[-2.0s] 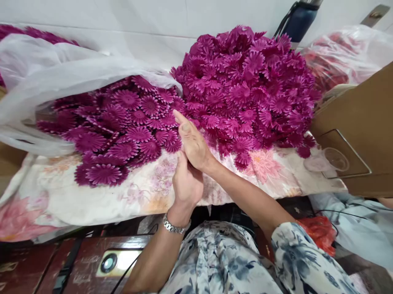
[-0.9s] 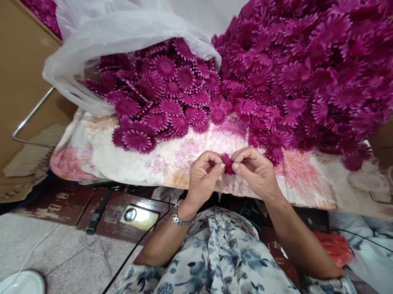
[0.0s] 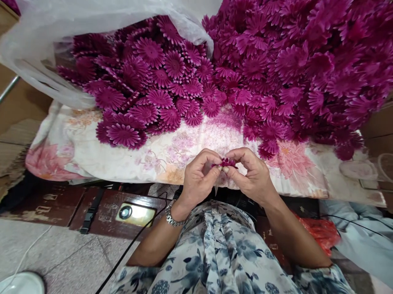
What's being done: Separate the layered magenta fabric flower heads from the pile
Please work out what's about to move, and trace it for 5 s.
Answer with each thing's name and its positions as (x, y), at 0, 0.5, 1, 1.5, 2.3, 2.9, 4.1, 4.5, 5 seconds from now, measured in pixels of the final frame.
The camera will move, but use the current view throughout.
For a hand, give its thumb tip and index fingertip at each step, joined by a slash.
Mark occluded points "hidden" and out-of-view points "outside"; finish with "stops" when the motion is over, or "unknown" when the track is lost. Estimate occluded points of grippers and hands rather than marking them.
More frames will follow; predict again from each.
layered magenta fabric flower stack: (227, 163) (224, 165) (218, 158) (218, 156) (218, 160) (224, 165) (222, 159) (228, 161) (231, 162)
magenta fabric flower head: (268, 148) (268, 148) (268, 148) (268, 148) (268, 148) (268, 148) (268, 148) (268, 150) (292, 143)
left hand: (221, 165)/(221, 166) (224, 167)/(217, 148) (216, 157)/(213, 149) (220, 161)/(222, 151) (219, 158)/(219, 152) (221, 160)/(220, 155) (222, 155)/(219, 151) (226, 157)/(224, 153) (230, 157)/(226, 153)
right hand: (227, 168)/(226, 159) (230, 165)/(230, 165) (227, 168)/(223, 165) (221, 161)/(224, 162) (232, 157)/(231, 159) (276, 142)/(275, 145) (276, 88)/(273, 87) (267, 157)/(270, 145) (305, 148)/(294, 145)

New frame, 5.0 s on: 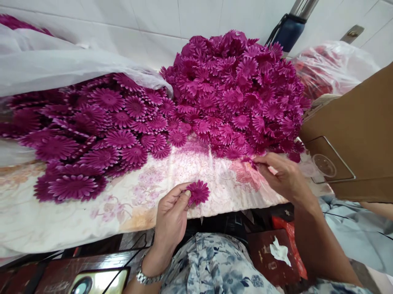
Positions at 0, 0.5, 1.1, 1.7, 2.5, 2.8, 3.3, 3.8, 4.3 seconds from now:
layered magenta fabric flower stack: (198, 193) (206, 187) (216, 183) (215, 189) (215, 192) (217, 193) (214, 191) (216, 193) (216, 194)
magenta fabric petal layer: hidden hidden hidden (224, 178) (243, 169) stops
left hand: (195, 189)/(193, 184) (205, 186)/(203, 181) (220, 184)/(217, 178) (215, 187)/(211, 181) (217, 191)/(216, 186) (216, 190)/(215, 186) (213, 190)/(214, 185) (219, 195)/(219, 190) (219, 195)/(218, 195)
right hand: (258, 165)/(251, 164) (224, 170)/(224, 169) (221, 183)/(220, 187) (230, 177)/(231, 182) (216, 191)/(219, 194) (224, 184)/(225, 188) (250, 166)/(251, 161) (220, 191)/(220, 195) (220, 190)/(220, 194)

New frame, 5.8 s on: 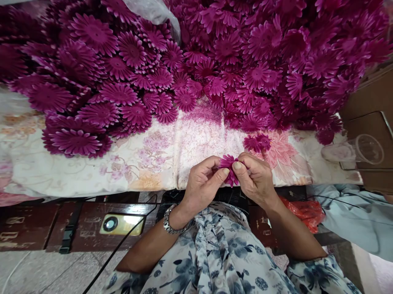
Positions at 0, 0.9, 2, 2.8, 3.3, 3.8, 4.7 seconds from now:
layered magenta fabric flower stack: (230, 169) (221, 167) (229, 165) (231, 168) (225, 167) (227, 169) (271, 146)
left hand: (230, 169)/(230, 171) (217, 163)/(214, 168) (227, 167)/(227, 169) (226, 168)/(226, 172) (223, 167)/(220, 171) (227, 172)/(222, 170) (221, 161)/(218, 166)
right hand: (234, 163)/(241, 177) (282, 138)/(275, 139) (231, 162)/(237, 173) (230, 167)/(235, 175) (234, 165)/(235, 152) (233, 161)/(229, 168) (283, 141)/(272, 147)

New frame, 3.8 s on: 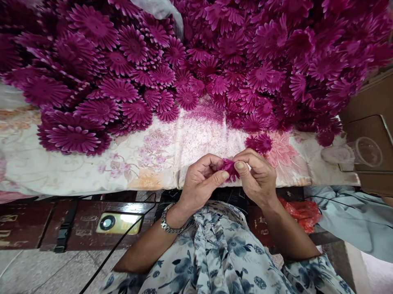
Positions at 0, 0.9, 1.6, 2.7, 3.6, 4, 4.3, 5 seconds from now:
layered magenta fabric flower stack: (230, 169) (274, 147) (245, 171) (246, 167) (237, 170) (238, 170) (254, 166) (247, 166)
magenta fabric petal layer: hidden (227, 162) (230, 141) stops
left hand: (231, 172)/(224, 170) (225, 161)/(221, 166) (247, 161)/(249, 161) (236, 167)/(239, 154) (236, 169)/(238, 172) (239, 170)/(240, 174) (221, 160)/(219, 161) (239, 164)/(240, 170)
right hand: (237, 162)/(232, 168) (287, 142)/(275, 148) (250, 158)/(246, 175) (245, 164)/(252, 178) (242, 170)/(238, 174) (242, 169)/(240, 176) (263, 158)/(261, 165) (251, 175)/(246, 167)

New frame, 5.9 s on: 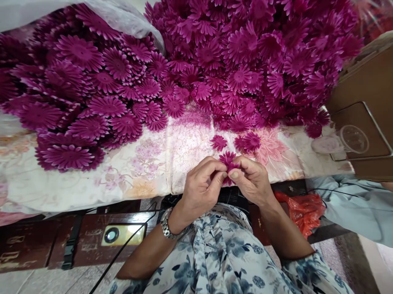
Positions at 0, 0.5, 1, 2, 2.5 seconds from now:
layered magenta fabric flower stack: (228, 163) (228, 167) (226, 168) (220, 160) (217, 147)
left hand: (226, 172)/(230, 175) (224, 172)/(227, 172) (224, 174)/(225, 177) (206, 165)/(211, 162) (214, 172)/(219, 165)
right hand: (228, 169)/(235, 179) (230, 175)/(229, 179) (231, 172)/(233, 176) (228, 166)/(223, 158) (229, 153)/(223, 148)

